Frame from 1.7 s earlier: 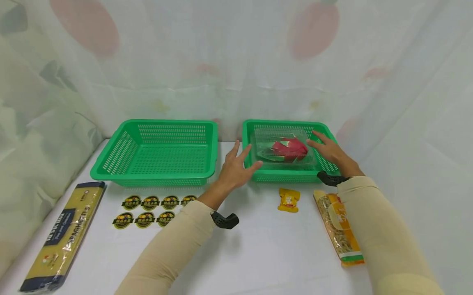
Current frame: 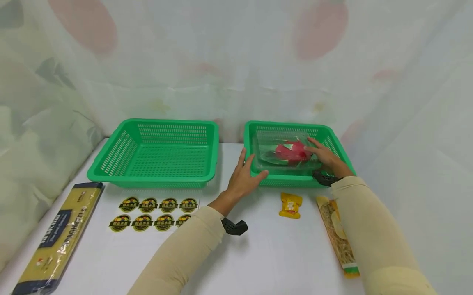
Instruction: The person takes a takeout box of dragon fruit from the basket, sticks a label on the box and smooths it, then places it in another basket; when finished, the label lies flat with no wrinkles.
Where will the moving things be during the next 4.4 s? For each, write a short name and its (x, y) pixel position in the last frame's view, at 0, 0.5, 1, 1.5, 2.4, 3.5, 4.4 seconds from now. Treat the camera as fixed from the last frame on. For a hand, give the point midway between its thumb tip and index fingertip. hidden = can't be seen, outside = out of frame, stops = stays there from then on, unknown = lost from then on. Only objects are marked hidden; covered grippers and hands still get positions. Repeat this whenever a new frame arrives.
clear plastic box with dragon fruit: (286, 151) (285, 150) (283, 148) (286, 147) (300, 138) (305, 136) (293, 152)
left hand: (255, 162) (255, 162) (255, 162) (255, 161) (255, 161) (249, 135) (244, 139)
right hand: (301, 142) (301, 143) (302, 141) (309, 138) (329, 129) (339, 125) (328, 140)

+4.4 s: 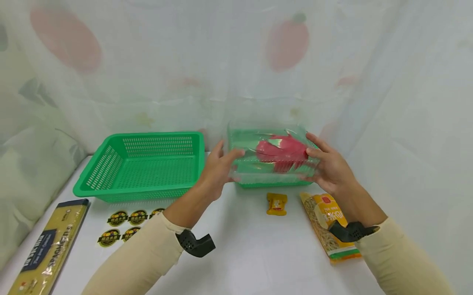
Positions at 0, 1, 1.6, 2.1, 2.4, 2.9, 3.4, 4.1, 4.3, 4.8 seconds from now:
clear plastic box with dragon fruit: (272, 153) (255, 171) (248, 184) (244, 193) (242, 200) (241, 207) (239, 211) (236, 215) stops
left hand: (227, 144) (205, 170) (200, 185) (199, 195) (198, 201) (198, 208) (196, 213) (196, 218) stops
right hand: (301, 140) (289, 162) (283, 176) (280, 188) (277, 195) (274, 204) (269, 208) (263, 213) stops

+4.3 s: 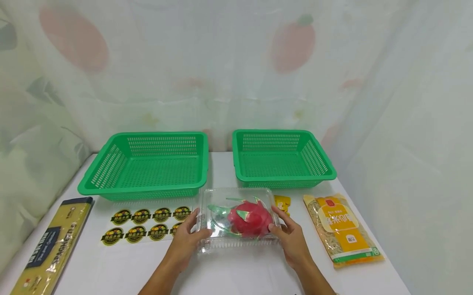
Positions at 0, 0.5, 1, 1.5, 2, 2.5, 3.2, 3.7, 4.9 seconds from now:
left hand: (199, 219) (198, 220) (197, 219) (184, 214) (176, 209) (156, 206) (128, 202) (109, 203) (100, 212)

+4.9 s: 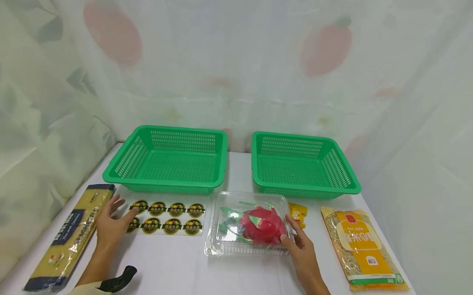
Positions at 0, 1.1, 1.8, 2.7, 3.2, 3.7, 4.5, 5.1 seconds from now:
round black-and-gold label: (139, 206) (139, 206) (141, 206) (134, 205) (133, 205) (129, 207) stops
left hand: (120, 201) (124, 203) (129, 203) (121, 203) (118, 203) (121, 211) stops
right hand: (279, 225) (280, 224) (281, 223) (281, 223) (281, 224) (280, 224) (281, 223) (284, 203)

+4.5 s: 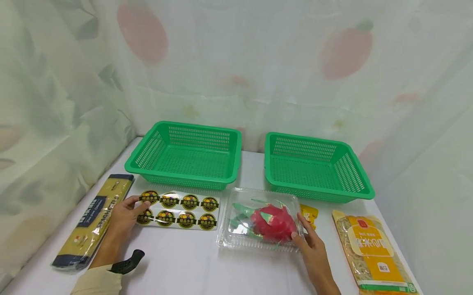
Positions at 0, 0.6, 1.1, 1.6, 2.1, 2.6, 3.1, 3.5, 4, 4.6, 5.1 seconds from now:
right hand: (291, 222) (296, 202) (250, 177) (211, 163) (186, 162) (168, 166) (151, 171) (146, 178) (142, 185) stops

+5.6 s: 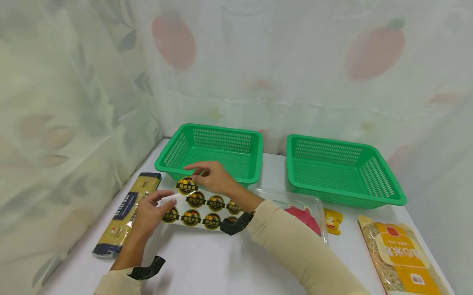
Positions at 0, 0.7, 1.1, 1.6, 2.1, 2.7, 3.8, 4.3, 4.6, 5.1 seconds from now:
sheet of round black-and-gold labels: (203, 211) (199, 209) (195, 210) (194, 209) (196, 210) (201, 212) stops
round black-and-gold label: (187, 185) (201, 186) (211, 187) (218, 188) (228, 187) (240, 187) (254, 190) (259, 190) (262, 192) (274, 195)
left hand: (169, 197) (163, 196) (161, 196) (161, 196) (162, 196) (160, 189) (209, 176) (235, 180) (247, 185) (261, 192)
right hand: (182, 175) (196, 172) (205, 173) (212, 174) (223, 173) (234, 172) (251, 178) (257, 182) (260, 183) (269, 186)

